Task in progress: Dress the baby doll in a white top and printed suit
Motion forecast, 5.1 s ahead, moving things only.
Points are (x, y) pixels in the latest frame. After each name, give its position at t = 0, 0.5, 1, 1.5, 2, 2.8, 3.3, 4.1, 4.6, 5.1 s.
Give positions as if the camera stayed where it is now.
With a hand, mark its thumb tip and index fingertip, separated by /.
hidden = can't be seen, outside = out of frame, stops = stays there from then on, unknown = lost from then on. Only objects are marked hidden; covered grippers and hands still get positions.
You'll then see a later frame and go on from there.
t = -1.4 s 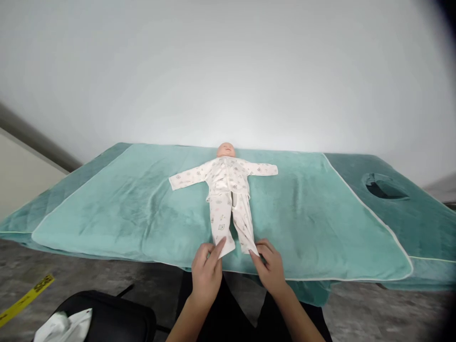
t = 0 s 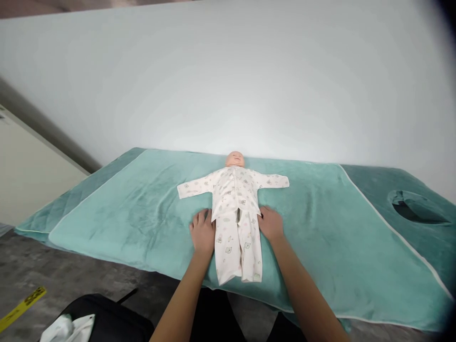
baby doll in white printed suit: (236, 200) (235, 198) (239, 191) (240, 193) (242, 192) (243, 194) (242, 190) stops
left hand: (212, 220)/(211, 210) (213, 199)/(213, 196) (223, 178)/(226, 179) (220, 182)/(219, 180) (224, 185)/(226, 175) (209, 178)/(203, 172) (206, 184)/(201, 176) (205, 191)/(204, 183) (205, 191)/(204, 185) (205, 206)/(207, 199)
right hand: (258, 213)/(259, 217) (261, 188)/(255, 192) (255, 182)/(254, 177) (257, 186)/(254, 186) (263, 185)/(263, 182) unknown

